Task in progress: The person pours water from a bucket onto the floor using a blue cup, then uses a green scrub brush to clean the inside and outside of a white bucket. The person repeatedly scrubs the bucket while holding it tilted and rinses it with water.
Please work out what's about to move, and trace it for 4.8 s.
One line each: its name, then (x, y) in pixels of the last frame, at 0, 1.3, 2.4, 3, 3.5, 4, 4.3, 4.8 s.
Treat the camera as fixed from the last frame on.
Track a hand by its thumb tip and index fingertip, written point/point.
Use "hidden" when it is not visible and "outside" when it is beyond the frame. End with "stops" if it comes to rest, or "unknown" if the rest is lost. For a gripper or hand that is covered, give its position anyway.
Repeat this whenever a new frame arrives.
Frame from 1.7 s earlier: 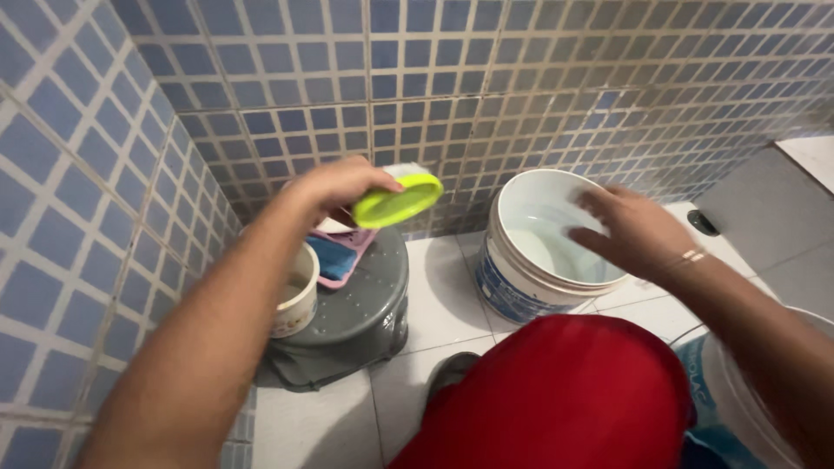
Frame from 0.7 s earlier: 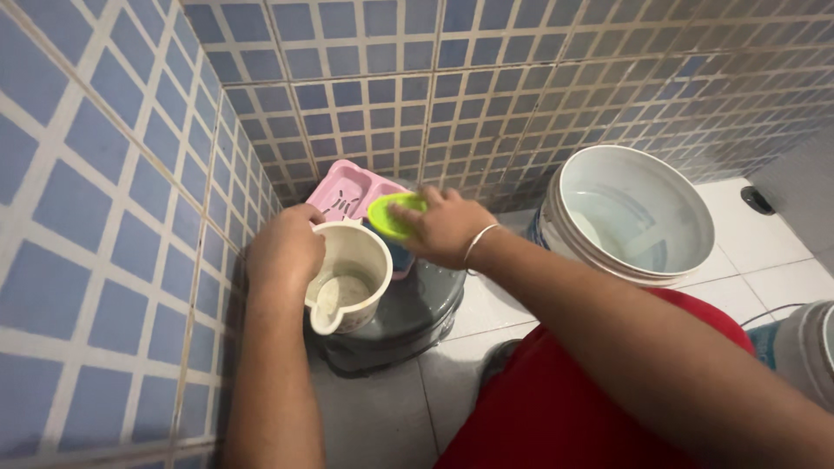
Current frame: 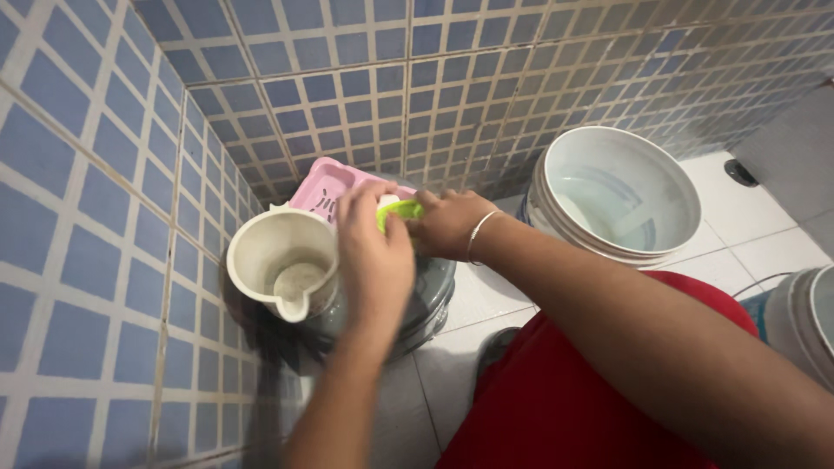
green scrub brush: (400, 212) (402, 238) (398, 212) (433, 188) (432, 186) (445, 168) (452, 162) (441, 165)
blue soap bar: (388, 251) (388, 251) (388, 251) (402, 226) (415, 230) (392, 200) (417, 227) (410, 233)
left hand: (392, 220)/(388, 191) (402, 269)/(394, 266) (396, 264)/(400, 252) (405, 251)/(381, 219) (427, 252)/(407, 215) (388, 205)/(374, 189) (403, 218)/(417, 212) (413, 235)/(392, 201)
right hand: (411, 253)/(398, 230) (429, 265)/(396, 245) (415, 228)/(399, 200) (441, 199)/(431, 176) (444, 196)/(436, 175) (455, 176)/(451, 161) (461, 168)/(463, 162) (448, 179)/(445, 158)

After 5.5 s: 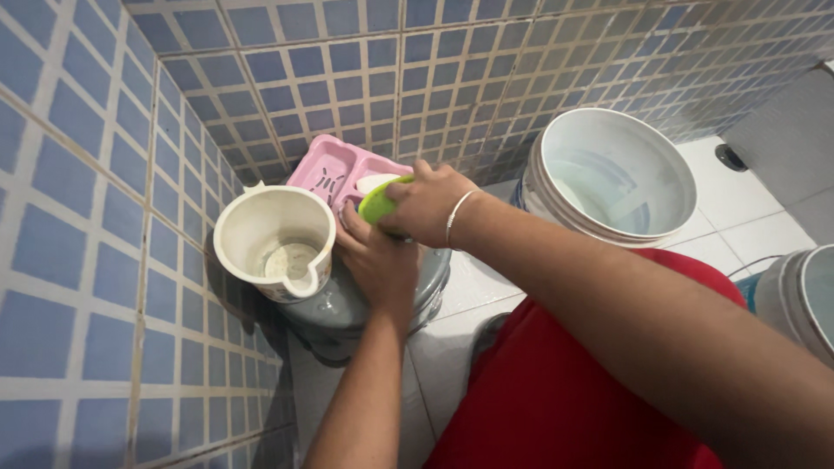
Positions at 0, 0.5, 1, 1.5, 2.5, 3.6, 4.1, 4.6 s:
green scrub brush: (383, 201) (460, 165) (804, 172) outside (819, 350) (813, 348) (796, 348) (824, 349)
blue plastic mug: hidden hidden (745, 420) (745, 420) (746, 409) (554, 182) (603, 216) (628, 153)
left hand: (415, 226)/(345, 201) (429, 228)/(368, 195) (594, 165)/(611, 157) (766, 305)/(772, 299) (725, 390)/(699, 384) (546, 158)/(529, 159) (601, 204)/(583, 205) (607, 134)/(606, 135)
right hand: (409, 233)/(389, 230) (480, 178)/(453, 155) outside/(804, 158) outside (833, 358)/(821, 352) (814, 357)/(815, 354) (799, 363)/(797, 357) (822, 356)/(827, 353)

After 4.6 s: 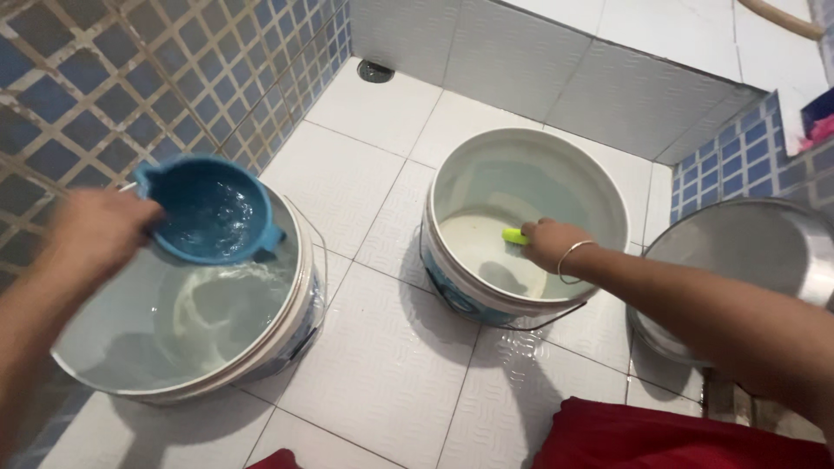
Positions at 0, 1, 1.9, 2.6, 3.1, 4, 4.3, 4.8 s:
blue plastic mug: (208, 212) (409, 317) (392, 306) stops
left hand: (147, 224)/(157, 220) (368, 327)/(358, 341) (364, 332)/(359, 334) (365, 328)/(361, 332) (366, 333)/(362, 333) (502, 189)/(498, 200) (449, 198)/(437, 205) (493, 164)/(481, 140)
right hand: (521, 250)/(526, 237) (539, 225)/(531, 224) (529, 248)/(523, 241) (525, 256)/(523, 245) (525, 253)/(520, 246) (527, 228)/(518, 231) (534, 236)/(529, 228) (546, 256)/(528, 234)

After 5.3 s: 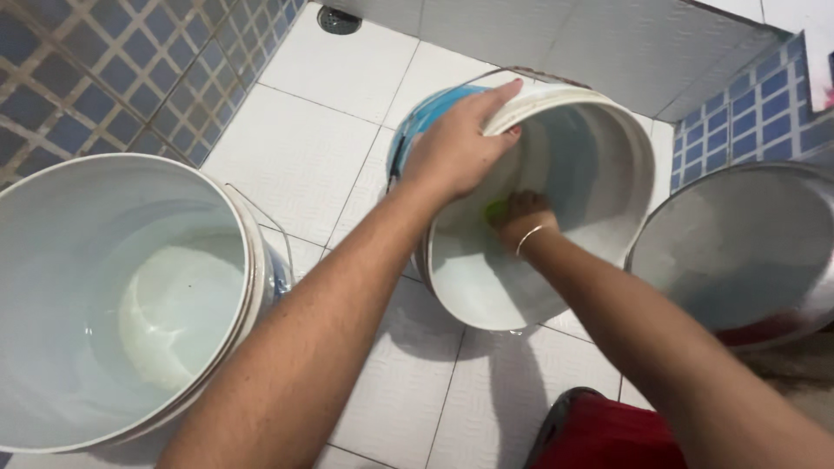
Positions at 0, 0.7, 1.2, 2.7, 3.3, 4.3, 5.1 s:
green scrub brush: (502, 212) (521, 237) (502, 223) (500, 203) hidden hidden (514, 315)
white bucket with turquoise label: (524, 202) (574, 202) (534, 209) (521, 212) (528, 209) (558, 229) (556, 239)
left hand: (512, 135)/(514, 82) (487, 168)/(486, 119) (503, 163)/(501, 120) (497, 161)/(507, 111) (524, 158)/(570, 105) (506, 147)/(556, 117) (507, 176)/(560, 141)
right hand: (497, 234)/(491, 218) (517, 245)/(520, 233) (487, 234)/(492, 216) (506, 210)/(508, 202) (429, 244)/(423, 236) (445, 245)/(450, 242) (527, 345)/(489, 310)

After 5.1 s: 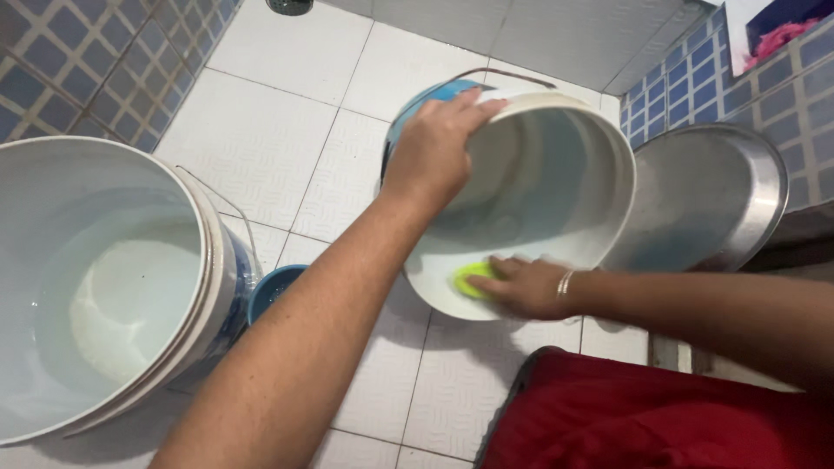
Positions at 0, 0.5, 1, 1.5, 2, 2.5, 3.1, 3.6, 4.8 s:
green scrub brush: (477, 279) (468, 281) (462, 270) (462, 264) (457, 265) (456, 257) (453, 259) (493, 192) hidden
white bucket with turquoise label: (511, 202) (507, 196) (513, 193) (526, 183) (524, 191) (526, 181) (507, 183) (455, 138) (475, 218)
left hand: (459, 141)/(506, 103) (447, 138)/(490, 97) (468, 139)/(509, 100) (486, 149)/(520, 113) (473, 157)/(510, 120) (460, 139)/(496, 96) (425, 159)/(448, 108) (375, 183)/(359, 137) (522, 154)/(548, 115)
right hand: (491, 305)/(453, 276) (487, 303)/(448, 271) (481, 306)/(450, 258) (463, 286)/(457, 252) (449, 278)/(443, 257) (446, 275)/(441, 239) (473, 280)/(452, 240) (509, 215)/(488, 198) (455, 302)/(447, 276)

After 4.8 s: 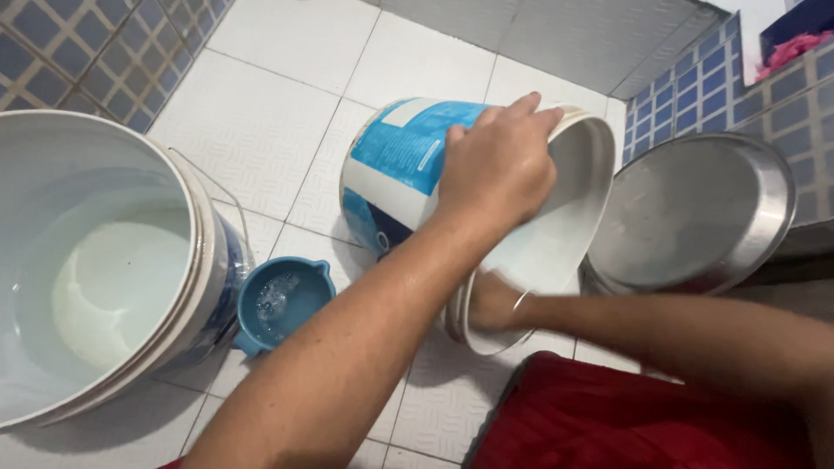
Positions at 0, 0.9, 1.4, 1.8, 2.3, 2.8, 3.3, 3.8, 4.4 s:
green scrub brush: hidden (557, 234) (538, 241) (546, 208) (543, 197) (547, 191) (529, 219) (512, 262) (526, 222)
white bucket with turquoise label: (480, 215) (484, 212) (470, 207) (470, 203) (478, 202) (478, 213) (474, 219) (471, 200) (477, 210)
left hand: (533, 151)/(561, 112) (523, 127)/(540, 106) (500, 115)/(519, 98) (496, 117)/(514, 92) (515, 121)/(534, 102) (521, 122)/(541, 111) (519, 125)/(536, 105) (513, 127)/(536, 102) (517, 121)/(541, 101)
right hand: (452, 301)/(445, 274) (579, 264)/(541, 242) (570, 267)/(539, 253) (557, 240)/(534, 212) (573, 235)/(537, 214) (549, 218)/(511, 194) (542, 264)/(510, 230) (528, 288)/(500, 250) (536, 254)/(505, 221)

